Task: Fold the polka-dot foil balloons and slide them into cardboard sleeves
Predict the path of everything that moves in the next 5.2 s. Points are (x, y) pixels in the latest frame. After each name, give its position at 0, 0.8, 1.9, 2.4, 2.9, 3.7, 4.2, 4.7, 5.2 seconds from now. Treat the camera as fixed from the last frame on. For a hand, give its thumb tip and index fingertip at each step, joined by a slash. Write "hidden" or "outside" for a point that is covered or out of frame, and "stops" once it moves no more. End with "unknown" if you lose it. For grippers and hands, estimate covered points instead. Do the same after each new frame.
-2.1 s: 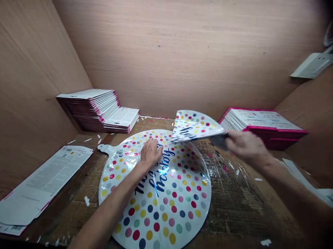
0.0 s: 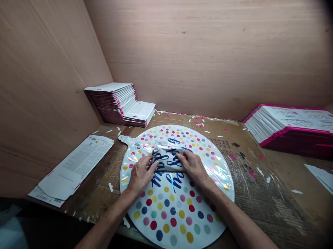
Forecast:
polka-dot foil balloon: (168, 158) (159, 155) (181, 204) (225, 234) (195, 220) (183, 195) (185, 224) hidden hidden
white cardboard sleeve: (77, 166) (77, 166) (77, 166) (160, 180) (167, 169) (166, 153) (172, 159) (181, 178) (194, 201)
left hand: (157, 164)/(155, 161) (161, 158)/(153, 146) (89, 167)/(85, 174) (174, 166)/(164, 169) (169, 194)/(168, 188) (176, 182)/(162, 167) (145, 180)/(180, 173) (162, 178)/(195, 180) (195, 195)/(197, 185)
right hand: (178, 154)/(180, 160) (164, 147)/(166, 144) (176, 180)/(183, 188) (215, 201)/(217, 211) (187, 196)/(189, 200) (190, 168)/(189, 168) (196, 226)/(184, 213) (186, 213)/(174, 200) (213, 240)/(205, 237)

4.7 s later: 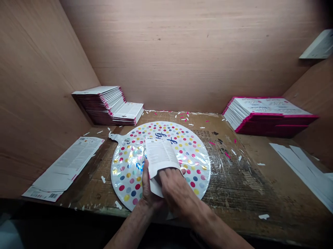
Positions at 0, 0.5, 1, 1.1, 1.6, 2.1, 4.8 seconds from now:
polka-dot foil balloon: (162, 156) (162, 156) (162, 156) (162, 156) (162, 156) (162, 156) (166, 164)
white cardboard sleeve: (162, 160) (175, 179) (176, 180) (176, 179) (183, 182) (180, 184) (129, 110)
left hand: (146, 161)/(176, 163) (178, 176)/(180, 168) (179, 177)/(181, 168) (178, 178)/(181, 167) (183, 184)/(181, 185) (177, 221)/(178, 217) (114, 165)/(113, 173)
right hand: (165, 185)/(157, 179) (189, 205)/(183, 204) (179, 198)/(181, 199) (176, 193)/(179, 196) (197, 239)/(193, 216) (195, 224)/(190, 219) (120, 149)/(122, 149)

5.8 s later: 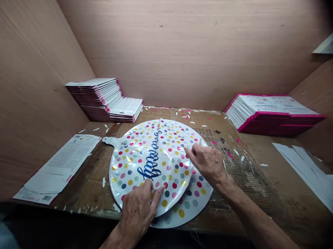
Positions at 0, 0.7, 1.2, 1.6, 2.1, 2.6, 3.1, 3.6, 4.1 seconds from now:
polka-dot foil balloon: (159, 165) (158, 167) (180, 170) (170, 168) (176, 138) (179, 142) (174, 141) (175, 158) (150, 164)
left hand: (160, 190)/(152, 196) (148, 209)/(142, 223) (178, 175)/(171, 187) (161, 171)/(157, 156) (154, 147)/(151, 155) (157, 141)/(155, 133) (167, 137)/(161, 130) (170, 163)/(175, 145) (137, 179)/(143, 168)
right hand: (187, 149)/(196, 159) (164, 139)/(163, 131) (183, 229)/(210, 205) (209, 193)/(203, 181) (187, 125)/(190, 131) (203, 143)/(204, 143) (194, 148)/(186, 144) (191, 179)/(186, 167) (169, 163)/(161, 162)

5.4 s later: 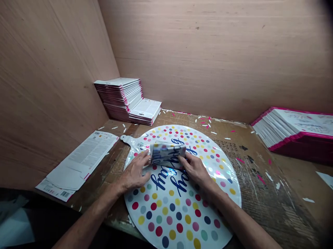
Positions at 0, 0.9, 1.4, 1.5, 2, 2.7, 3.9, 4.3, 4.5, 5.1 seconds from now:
polka-dot foil balloon: (168, 155) (161, 181) (183, 213) (183, 210) (213, 216) (185, 209) (192, 195) (189, 220) (190, 213) hidden
white cardboard sleeve: (81, 162) (81, 162) (84, 162) (83, 162) (144, 164) (158, 161) (180, 153) (175, 164) (180, 161) (201, 188)
left hand: (152, 167)/(155, 157) (155, 161)/(154, 153) (93, 171)/(93, 173) (97, 170)/(96, 173) (153, 165)/(144, 169) (158, 182)/(160, 186) (180, 177)/(169, 168) (153, 176)/(188, 175) (161, 175)/(193, 176) (182, 185)/(175, 199)
right hand: (180, 158)/(179, 164) (160, 171)/(163, 170) (180, 189)/(186, 196) (181, 188)/(185, 196) (212, 192)/(211, 200) (183, 186)/(187, 179) (202, 182)/(203, 175) (200, 237)/(187, 220) (192, 222)/(182, 203) (206, 244)/(197, 223)

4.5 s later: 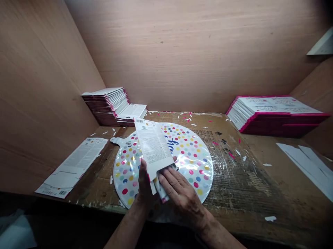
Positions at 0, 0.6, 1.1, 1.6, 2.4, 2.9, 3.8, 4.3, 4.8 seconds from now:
polka-dot foil balloon: (176, 163) (176, 163) (176, 163) (176, 163) (176, 163) (176, 163) (176, 163) (176, 163) (166, 166)
white cardboard sleeve: (154, 147) (173, 165) (182, 183) (186, 182) (185, 179) (185, 175) (134, 113) (132, 111) (132, 111)
left hand: (140, 160)/(169, 159) (160, 167)/(157, 180) (179, 179)/(181, 172) (182, 180)/(184, 175) (175, 199)/(173, 202) (176, 195)/(171, 192) (126, 117)/(124, 122) (121, 156)/(115, 165) (119, 161)/(118, 167)
right hand: (166, 191)/(157, 177) (179, 206)/(173, 193) (191, 196)/(189, 194) (199, 231)/(208, 228) (193, 204)/(196, 201) (201, 210)/(194, 202) (136, 196)/(139, 197) (126, 153)/(129, 157) unknown

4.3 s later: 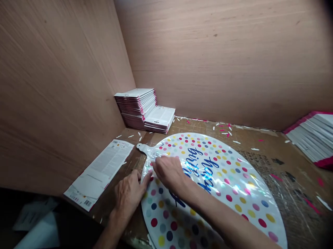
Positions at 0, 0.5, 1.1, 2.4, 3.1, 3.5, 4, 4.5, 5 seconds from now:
polka-dot foil balloon: (206, 190) (208, 199) (206, 195) (183, 188) (195, 187) (192, 198) (198, 195) (259, 211) (218, 203)
left hand: (149, 169)/(142, 178) (148, 176)/(145, 182) (149, 157)/(150, 166) (167, 175)/(162, 174) (191, 139)/(193, 134) (220, 186)/(206, 163) (212, 248)/(201, 243) outside (219, 233)/(198, 223)

